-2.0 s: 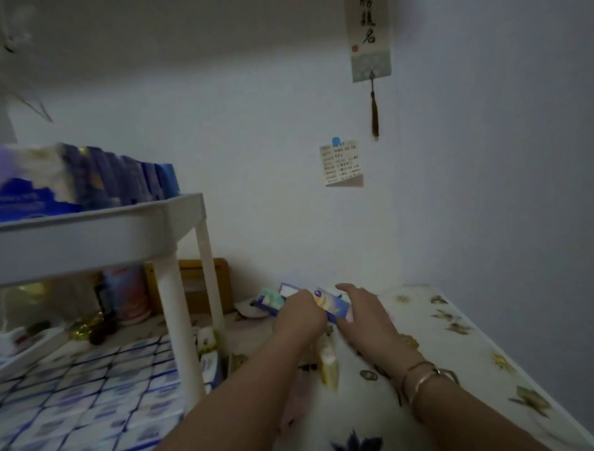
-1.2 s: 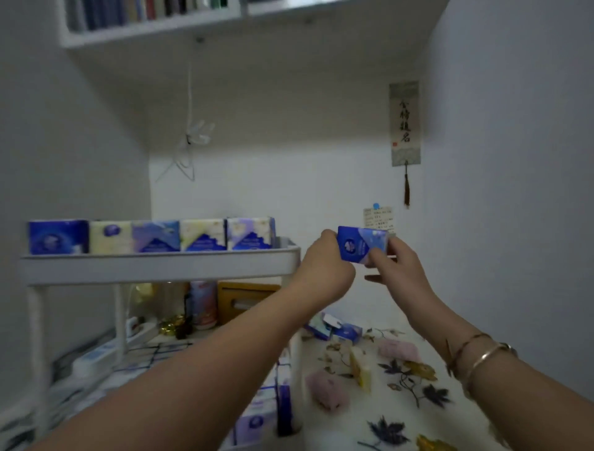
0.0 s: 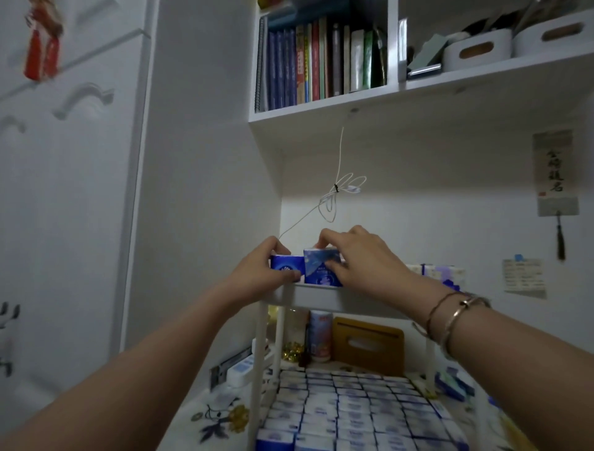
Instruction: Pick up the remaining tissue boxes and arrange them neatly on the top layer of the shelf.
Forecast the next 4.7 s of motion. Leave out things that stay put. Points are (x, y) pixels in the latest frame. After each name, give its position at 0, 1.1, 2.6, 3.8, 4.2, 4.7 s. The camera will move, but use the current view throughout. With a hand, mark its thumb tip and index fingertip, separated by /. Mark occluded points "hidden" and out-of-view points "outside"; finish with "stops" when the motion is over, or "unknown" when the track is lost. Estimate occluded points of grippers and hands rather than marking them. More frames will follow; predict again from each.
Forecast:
green and blue tissue pack: (458, 384) (458, 384) (481, 381) (498, 285) (472, 231) (450, 251)
light blue tissue pack: (504, 390) (504, 390) (495, 386) (492, 272) (466, 263) hidden
left hand: (302, 269)/(291, 256) (473, 388)/(479, 389) (495, 388)/(470, 384) (518, 293)/(494, 275) (486, 230)/(475, 200) (459, 249)/(449, 236)
right hand: (321, 255)/(314, 242) (542, 408)/(528, 393) (494, 388)/(500, 390) (511, 270)/(494, 280) (484, 254)/(482, 258) (440, 256)/(428, 266)

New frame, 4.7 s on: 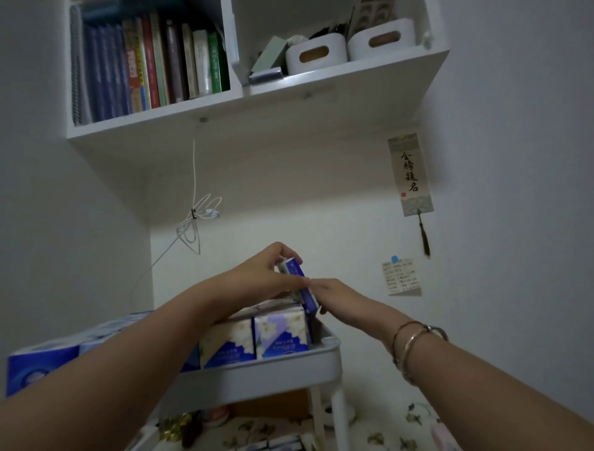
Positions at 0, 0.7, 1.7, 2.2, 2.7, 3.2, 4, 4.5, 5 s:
green and blue tissue pack: (299, 284) hidden (318, 345) hidden hidden hidden hidden hidden hidden
blue and lilac tissue pack: hidden hidden outside (319, 290) (309, 304) (307, 305) (312, 324) stops
left hand: (310, 278)/(304, 262) (323, 332)/(303, 307) outside (246, 268)/(263, 275) (305, 295)/(304, 275) (317, 307)/(316, 264) (320, 297)/(320, 286) outside outside
right hand: (303, 285)/(294, 298) (364, 307)/(350, 314) outside (321, 243)/(312, 281) (308, 257)/(303, 293) (312, 255)/(311, 270) (352, 302)/(350, 314) outside outside/(434, 431)

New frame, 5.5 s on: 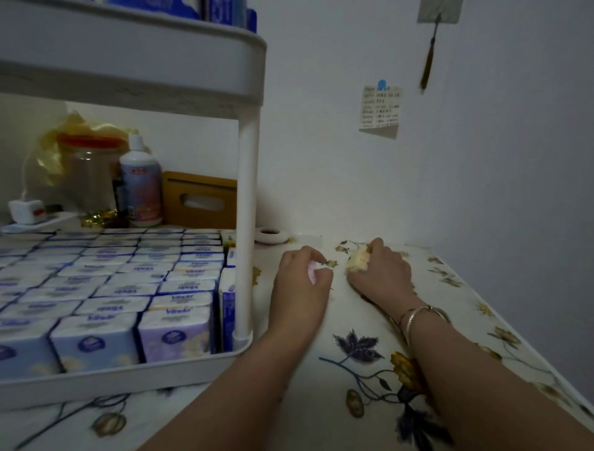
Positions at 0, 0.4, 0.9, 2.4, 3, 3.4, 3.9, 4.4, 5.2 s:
pink tissue pack: (316, 272) (327, 272) outside outside outside outside outside outside outside
pink tissue pack: (372, 241) (361, 204) (300, 8) outside outside outside stops
yellow tissue pack: (358, 259) (356, 286) (389, 28) outside outside outside outside outside outside
left hand: (323, 268)/(328, 258) (333, 268)/(335, 238) unknown
right hand: (352, 269)/(366, 254) (337, 294)/(355, 297) outside/(301, 30) outside outside outside outside outside outside

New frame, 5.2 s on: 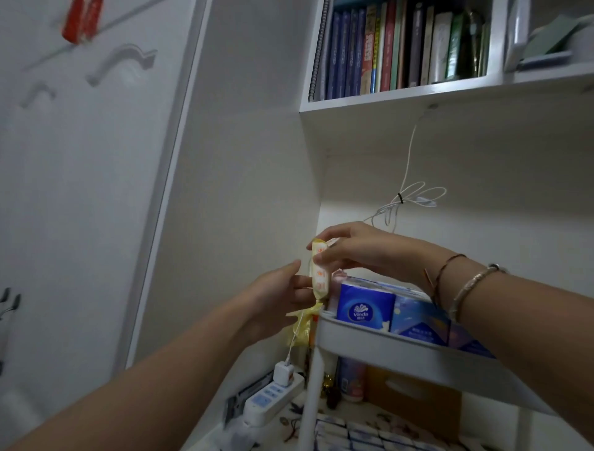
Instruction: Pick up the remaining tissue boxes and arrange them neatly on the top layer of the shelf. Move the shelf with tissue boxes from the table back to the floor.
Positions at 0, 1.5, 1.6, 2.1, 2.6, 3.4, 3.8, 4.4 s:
white two-tier shelf with tissue packs: (432, 391) (432, 391) (432, 391) (432, 391) (398, 439) hidden hidden hidden
sky-blue patterned tissue pack: (420, 321) (420, 321) (420, 321) (420, 321) (383, 326) hidden hidden hidden
pink tissue pack: (338, 282) hidden hidden hidden (350, 272) hidden hidden hidden
yellow tissue pack: (320, 270) (344, 297) (343, 295) (338, 285) (334, 278) hidden hidden hidden
left hand: (304, 265)/(333, 290) (361, 325)/(339, 314) (376, 347)/(357, 328) (318, 280)/(308, 306) (350, 279)/(342, 310) unknown
right hand: (316, 259)/(308, 249) (507, 338)/(471, 329) outside/(567, 389) outside (553, 323)/(538, 333) unknown

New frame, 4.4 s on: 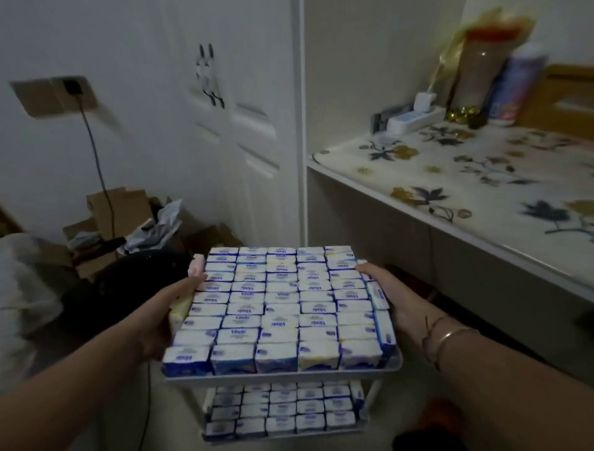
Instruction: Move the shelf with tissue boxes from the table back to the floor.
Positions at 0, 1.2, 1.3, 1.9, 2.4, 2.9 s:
white two-tier shelf with tissue packs: (281, 349) (377, 314) (379, 312) (382, 309) (389, 280) (387, 280)
pink tissue pack: (197, 264) (315, 287) (318, 287) (325, 284) (349, 269) (350, 270)
pink tissue pack: (194, 275) (319, 300) (322, 299) (330, 298) (359, 280) (359, 279)
yellow tissue pack: (179, 312) (330, 323) (334, 323) (342, 320) (376, 293) (374, 290)
left hand: (213, 278)/(228, 293) (334, 297)/(333, 303) (337, 295)/(333, 302) (346, 296)/(347, 303) (373, 272)/(361, 278) (365, 280)/(363, 287)
right hand: (351, 269)/(337, 280) (392, 265)/(399, 267) (396, 264)/(404, 266) (413, 291)/(400, 294) (407, 264)/(397, 266) (392, 272)/(393, 280)

